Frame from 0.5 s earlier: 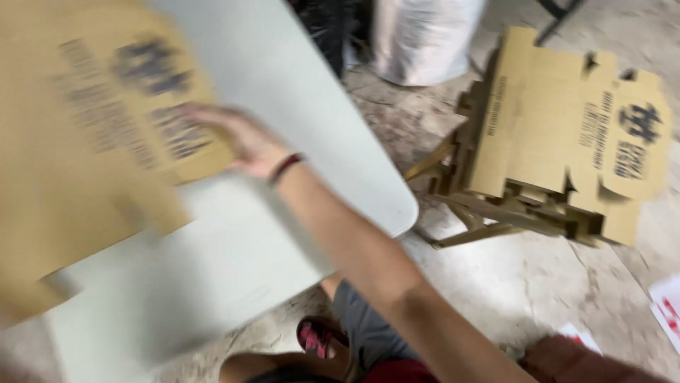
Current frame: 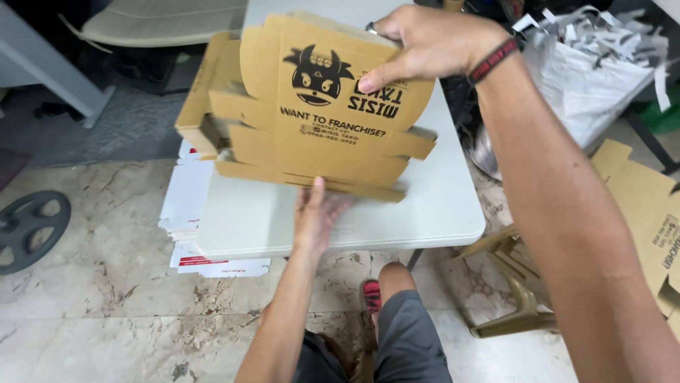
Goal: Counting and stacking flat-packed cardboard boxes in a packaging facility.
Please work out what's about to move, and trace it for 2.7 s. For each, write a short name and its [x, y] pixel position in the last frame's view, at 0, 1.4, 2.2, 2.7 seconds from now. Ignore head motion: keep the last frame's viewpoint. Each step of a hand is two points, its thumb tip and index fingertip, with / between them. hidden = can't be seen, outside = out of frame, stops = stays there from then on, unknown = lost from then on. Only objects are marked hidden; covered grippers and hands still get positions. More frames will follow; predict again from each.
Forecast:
bundle of flat brown printed cardboard boxes: [322, 122] [345, 133] [346, 129] [339, 132]
left hand: [319, 180]/[306, 183] [310, 176]/[275, 144] [309, 168]/[293, 156] [311, 172]/[299, 168]
right hand: [361, 93]/[392, 59] [380, 136]/[415, 95] [407, 142]/[408, 120] [296, 105]/[313, 47]

